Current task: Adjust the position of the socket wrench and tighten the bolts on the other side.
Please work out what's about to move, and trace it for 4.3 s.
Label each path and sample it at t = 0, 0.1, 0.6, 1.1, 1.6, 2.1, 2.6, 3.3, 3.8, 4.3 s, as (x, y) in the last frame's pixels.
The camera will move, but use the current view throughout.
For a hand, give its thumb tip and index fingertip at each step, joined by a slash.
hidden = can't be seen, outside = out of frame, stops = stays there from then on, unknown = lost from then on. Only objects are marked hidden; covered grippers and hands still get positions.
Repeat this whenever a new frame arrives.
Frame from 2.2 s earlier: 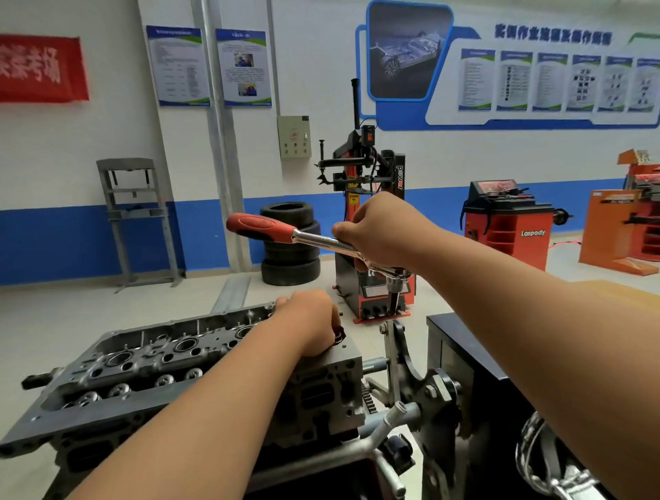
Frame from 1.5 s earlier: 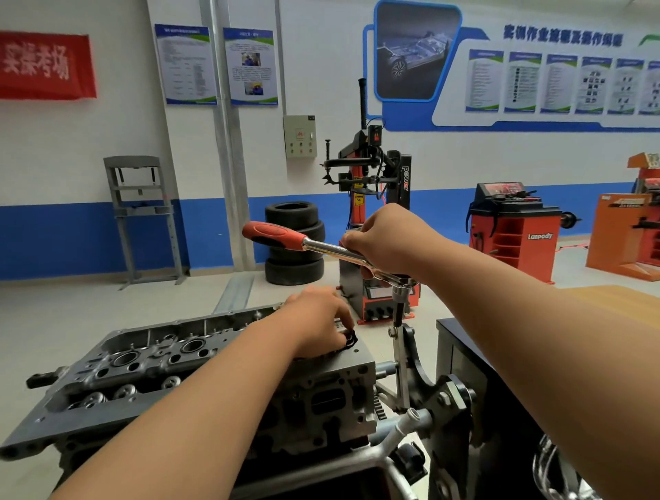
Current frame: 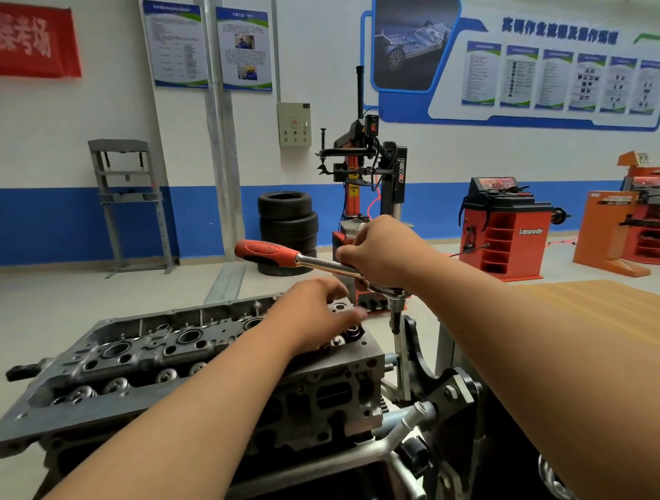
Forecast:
ratchet socket wrench with red handle: (322, 265) (321, 267) (315, 276) (309, 260) (315, 216) (315, 239) (314, 240) (299, 251) (310, 244) (314, 242)
left hand: (365, 312)/(352, 290) (361, 309)/(353, 300) (348, 309)/(343, 294) (356, 318)/(350, 303) (357, 315)/(351, 298) (365, 324)/(351, 303) (351, 318)/(354, 311) (351, 327)/(346, 327) (344, 322)/(355, 327) (345, 323)/(357, 311)
right hand: (339, 249)/(351, 266) (337, 250)/(349, 264) (332, 260)/(346, 275) (331, 248)/(347, 266) (335, 211)/(342, 233) (326, 224)/(341, 253) (320, 226)/(339, 253) (312, 235)/(341, 244) (318, 232)/(332, 243) (326, 228)/(341, 247)

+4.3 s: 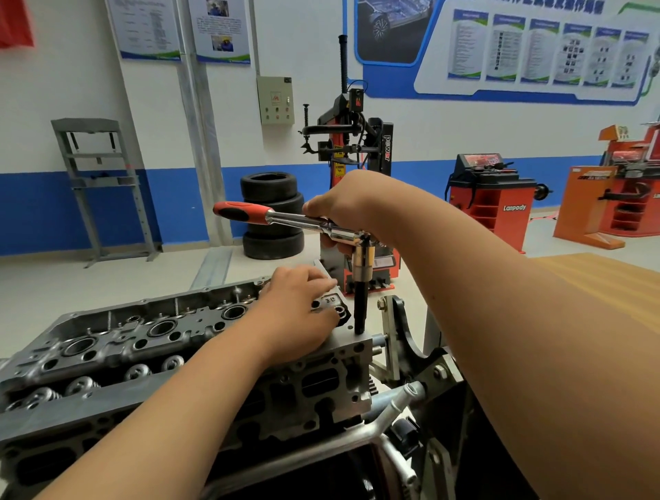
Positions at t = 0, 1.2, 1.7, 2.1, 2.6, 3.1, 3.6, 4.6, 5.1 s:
ratchet socket wrench with red handle: (293, 221) (166, 150) (60, 255) (35, 275) (58, 273) (59, 333) (57, 271) (99, 275) (71, 269)
left hand: (330, 306)/(343, 293) (208, 229)/(208, 261) outside/(60, 276) outside/(24, 311) outside outside/(9, 321) outside/(6, 323) (55, 321)/(65, 317) (34, 324)/(35, 337)
right hand: (306, 205)/(323, 225) (155, 150)/(161, 171) (67, 257)/(51, 251) unknown

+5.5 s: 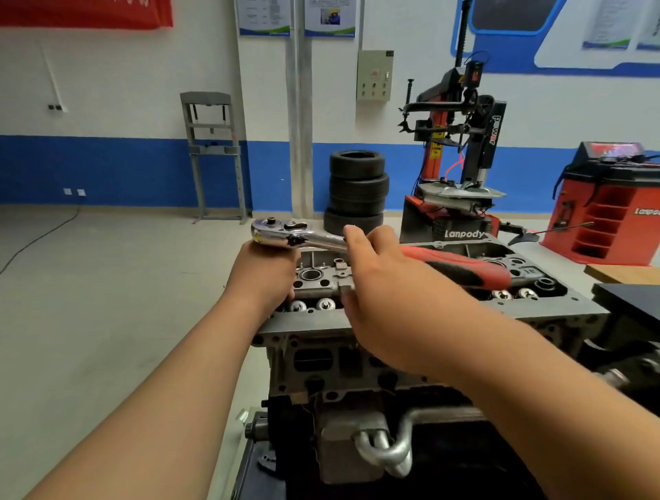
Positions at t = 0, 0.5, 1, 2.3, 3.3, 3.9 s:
ratchet socket wrench with red handle: (363, 248) (272, 211) (349, 268) (363, 235) (355, 254) (296, 213)
left hand: (294, 250)/(297, 262) (288, 252)/(292, 269) (280, 243)/(289, 265) (293, 255)/(295, 270) (284, 257)/(291, 273) (307, 256)/(318, 269)
right hand: (347, 288)/(333, 220) (267, 237)/(260, 213) (317, 346)/(329, 238) (345, 264)/(349, 216) (346, 276)/(366, 272) (290, 227)/(283, 212)

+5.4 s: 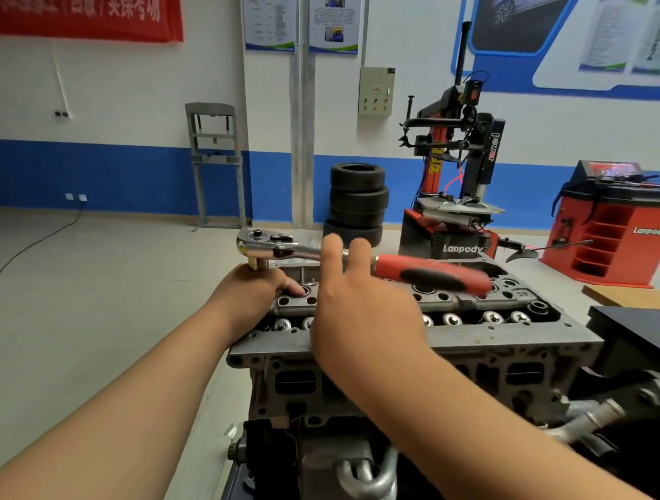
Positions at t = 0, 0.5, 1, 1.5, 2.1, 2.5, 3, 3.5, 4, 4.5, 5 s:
ratchet socket wrench with red handle: (353, 260) (294, 225) (352, 249) (306, 227) (350, 266) (341, 238) (301, 225) (311, 270) (280, 225) (347, 266) (296, 225)
left hand: (284, 276)/(307, 291) (294, 272)/(299, 291) (284, 275)/(291, 293) (290, 274)/(290, 293) (283, 279)/(283, 301) (293, 276)/(293, 295) (294, 258)/(281, 268) (268, 264)/(277, 273) (284, 259)/(281, 275) (279, 264)/(280, 279) (294, 277)/(274, 278)
right hand: (327, 312)/(334, 224) (287, 252)/(291, 223) (330, 308)/(331, 217) (304, 260)/(300, 227) (310, 327)/(321, 231) (323, 268)/(322, 227) (309, 265)/(299, 223) (311, 292)/(303, 281) (265, 238)/(257, 225) (315, 289)/(309, 246) (269, 238)/(274, 233)

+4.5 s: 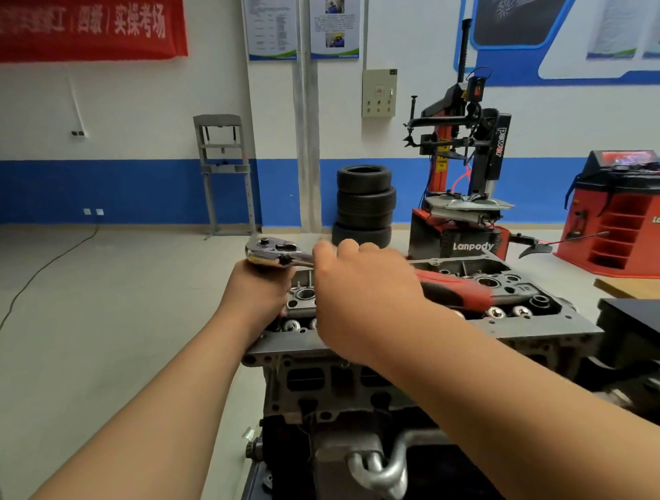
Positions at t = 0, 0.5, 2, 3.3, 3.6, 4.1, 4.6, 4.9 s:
ratchet socket wrench with red handle: (351, 268) (302, 231) (329, 236) (351, 264) (342, 244) (300, 232) (355, 261) (290, 231)
left hand: (287, 268)/(288, 282) (302, 280)/(283, 282) (285, 272)/(285, 281) (285, 269)/(285, 283) (292, 268)/(289, 280) (278, 270)/(285, 276) stops
right hand: (320, 290)/(314, 250) (277, 244)/(281, 239) (334, 273)/(329, 222) (331, 286)/(333, 221) (340, 268)/(333, 232) (315, 265)/(301, 225) (336, 296)/(337, 244) (291, 254)/(284, 229)

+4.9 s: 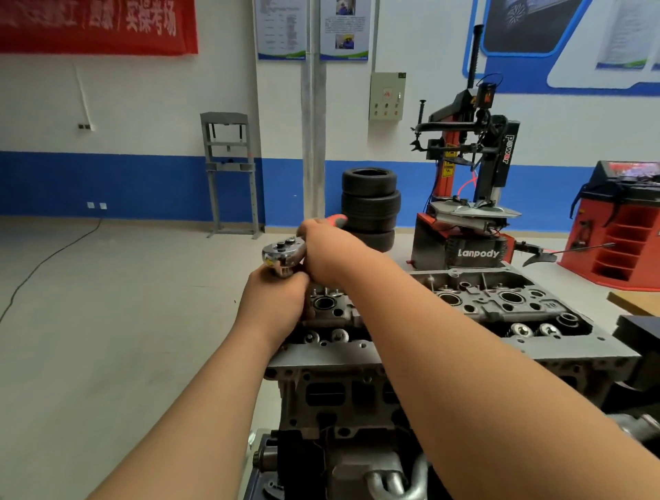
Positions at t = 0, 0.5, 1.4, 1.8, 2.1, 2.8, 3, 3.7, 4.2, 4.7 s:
ratchet socket wrench with red handle: (309, 238) (367, 286) (346, 243) (372, 275) (310, 238) (367, 288) (354, 246) (380, 271) (308, 237) (373, 278)
left hand: (301, 280)/(310, 287) (301, 271)/(305, 282) (296, 276)/(305, 284) (294, 280)/(303, 289) (299, 278)/(308, 283) (299, 270)/(305, 281) (308, 278)/(313, 285) (293, 273)/(304, 288) (307, 283)/(315, 290) (288, 268)/(301, 274)
right hand: (309, 261)/(301, 235) (346, 353)/(336, 256) (354, 275)/(344, 236) (348, 283)/(355, 281) (299, 256)/(296, 244) (330, 344)/(333, 264) (341, 278)/(338, 242) (358, 326)/(349, 238) (298, 262)/(300, 238) (343, 311)/(346, 255)

